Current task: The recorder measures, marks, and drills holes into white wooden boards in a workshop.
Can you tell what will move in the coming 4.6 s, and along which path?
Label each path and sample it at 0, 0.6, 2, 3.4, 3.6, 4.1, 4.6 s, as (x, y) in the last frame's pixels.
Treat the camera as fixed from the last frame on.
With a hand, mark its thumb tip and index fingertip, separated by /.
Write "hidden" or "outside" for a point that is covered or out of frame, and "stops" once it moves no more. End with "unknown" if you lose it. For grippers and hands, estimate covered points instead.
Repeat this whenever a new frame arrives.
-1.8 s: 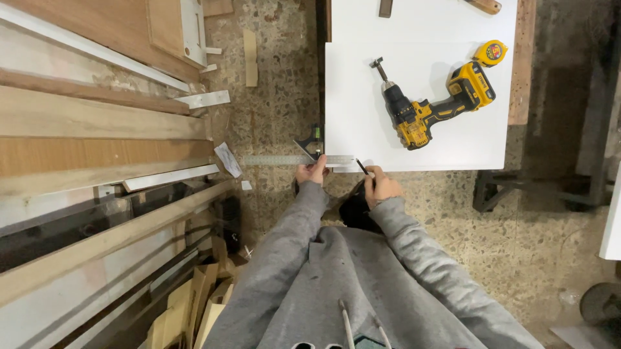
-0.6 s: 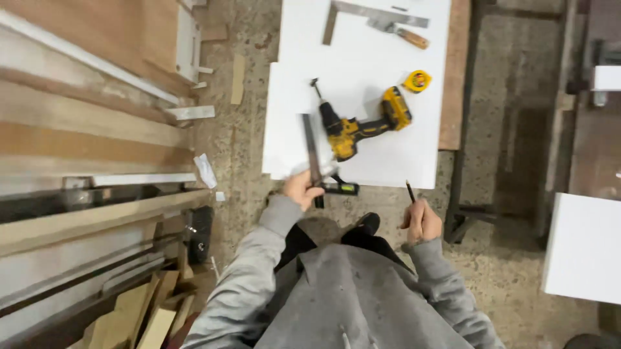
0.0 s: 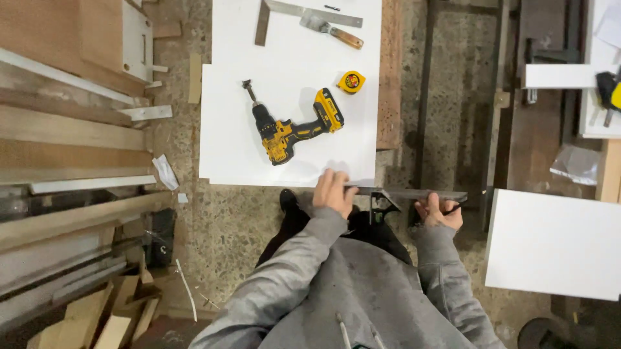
combination square: (390, 197) (390, 169) (392, 177) (406, 172) stops
black pencil with green end: (454, 207) (451, 163) (373, 162) (364, 154) stops
left hand: (358, 196)/(350, 191) (374, 180)/(374, 187) (378, 180)/(378, 181) (389, 182)/(372, 169) stops
right hand: (432, 197)/(444, 207) (432, 165)/(438, 172) (392, 166)/(381, 166) (363, 156)/(358, 157) (361, 156)/(358, 158) stops

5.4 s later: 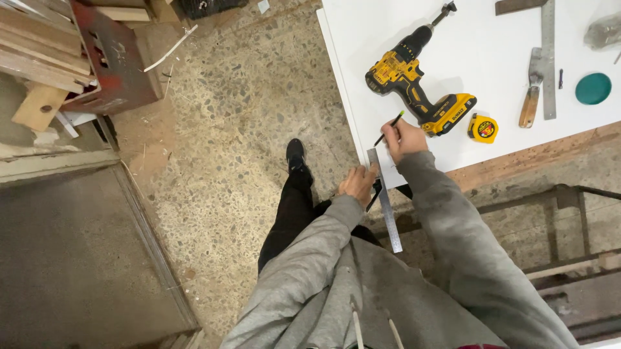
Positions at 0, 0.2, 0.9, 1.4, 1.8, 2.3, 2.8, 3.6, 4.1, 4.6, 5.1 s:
combination square: (382, 198) (382, 197) (406, 288) outside outside outside outside outside outside outside outside
black pencil with green end: (388, 129) (415, 144) (399, 319) outside outside outside (311, 340) outside outside outside outside
left hand: (365, 185)/(375, 165) (363, 184)/(375, 165) (416, 270)/(449, 293) outside outside outside outside outside outside outside outside
right hand: (386, 128)/(387, 130) (417, 138)/(415, 142) (395, 313)/(390, 305) (332, 346)/outside (321, 348)/outside (320, 340)/(307, 348) (319, 329)/(308, 335) outside outside outside/(317, 348) outside

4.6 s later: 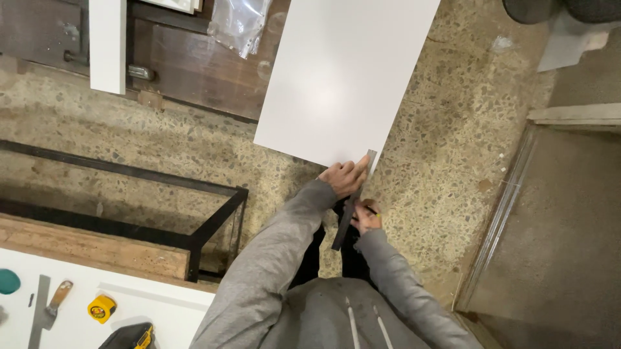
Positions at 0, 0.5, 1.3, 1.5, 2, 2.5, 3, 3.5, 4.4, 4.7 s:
combination square: (351, 202) (370, 180) (389, 17) (360, 9) (327, 49) (332, 47) (332, 48) (335, 32) stops
black pencil with green end: (370, 208) (400, 213) outside outside (356, 15) (359, 14) (310, 43) (283, 73) (301, 69) (307, 64)
left hand: (354, 174)/(362, 165) (348, 177)/(362, 160) (406, 94)/(394, 92) (393, 66)/(389, 67) (331, 72)/(345, 71) (332, 77)/(342, 74) (330, 72)/(341, 68) (330, 66)/(340, 63) (328, 56)/(338, 54) (325, 66)/(336, 65)
right hand: (360, 200)/(362, 203) (381, 203)/(390, 206) outside outside (358, 23)/(351, 30) (362, 18)/(352, 32) (309, 63)/(305, 71) (291, 83)/(291, 84) (314, 52)/(309, 68) (311, 44)/(312, 62)

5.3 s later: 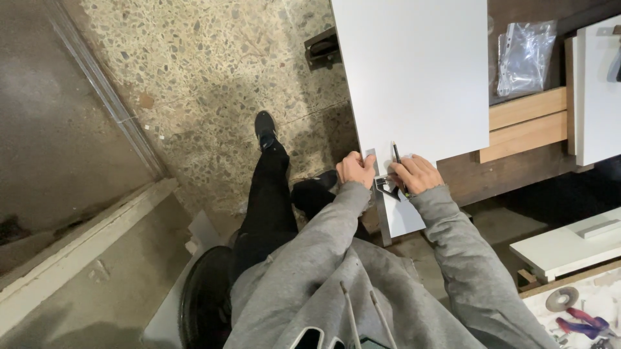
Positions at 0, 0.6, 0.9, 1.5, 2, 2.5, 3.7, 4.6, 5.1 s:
combination square: (384, 190) (387, 189) (387, 189) (388, 186) (390, 184) (407, 192) (493, 249) hidden hidden
black pencil with green end: (398, 158) (414, 146) (401, 139) (396, 133) (420, 197) (425, 214) (444, 196) hidden hidden
left hand: (374, 156)/(365, 162) (376, 155)/(367, 163) (377, 155)/(367, 163) (379, 151)/(369, 159) (379, 149)/(369, 157) (375, 158)/(360, 158) (257, 119)/(257, 111) outside unknown
right hand: (394, 176)/(393, 164) (404, 142)/(400, 134) (390, 139)/(386, 140) (384, 135)/(384, 138) (403, 190)/(417, 185) (394, 212)/(418, 212) (409, 190)/(455, 185) outside outside

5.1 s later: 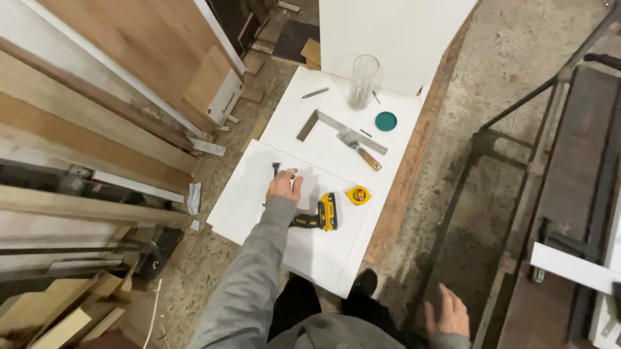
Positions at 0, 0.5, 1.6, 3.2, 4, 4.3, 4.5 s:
metal center punch: (315, 93) (315, 93) (457, 219) (331, 267) (208, 194) (214, 189) (211, 185)
wooden-handled hammer: hidden hidden hidden (476, 272) (310, 212) (312, 213) (311, 231)
left hand: (300, 178)/(296, 172) (320, 129)/(320, 123) (418, 232)/(427, 228) (332, 264)/(340, 262) (221, 203)/(222, 202) (230, 199)/(231, 196) (230, 190)/(231, 186)
right hand: (426, 304)/(439, 284) (314, 241)/(317, 218) (484, 248)/(489, 236) (445, 285)/(449, 284) (312, 223)/(324, 225) (314, 225)/(325, 230) (303, 238)/(313, 243)

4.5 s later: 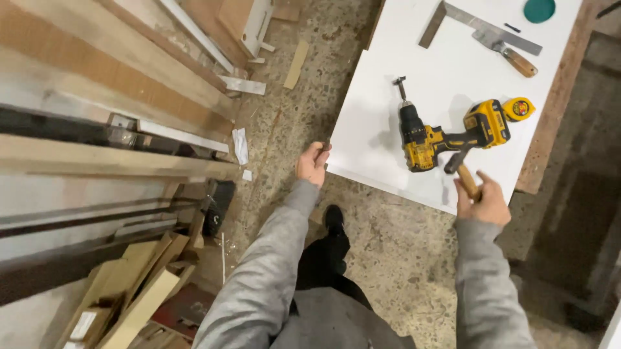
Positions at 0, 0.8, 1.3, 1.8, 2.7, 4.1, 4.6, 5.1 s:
metal center punch: (324, 150) (336, 121) (337, 138) (359, 125) (297, 179) (377, 93) stops
wooden-handled hammer: (464, 174) (384, 260) (421, 194) (440, 173) (396, 265) (326, 289) stops
white wooden board: (427, 131) (427, 131) (426, 123) (438, 114) (406, 103) stops
left hand: (326, 152)/(326, 146) (343, 129)/(343, 124) (339, 144)/(340, 135) (358, 129)/(357, 125) (295, 176)/(299, 175) (379, 94)/(381, 91) stops
right hand: (454, 184)/(472, 187) (373, 254)/(380, 254) (396, 188)/(428, 191) (413, 171)/(427, 186) (377, 252)/(387, 247) (308, 290)/(306, 291) (308, 289)/(304, 291) (305, 290)/(301, 294)

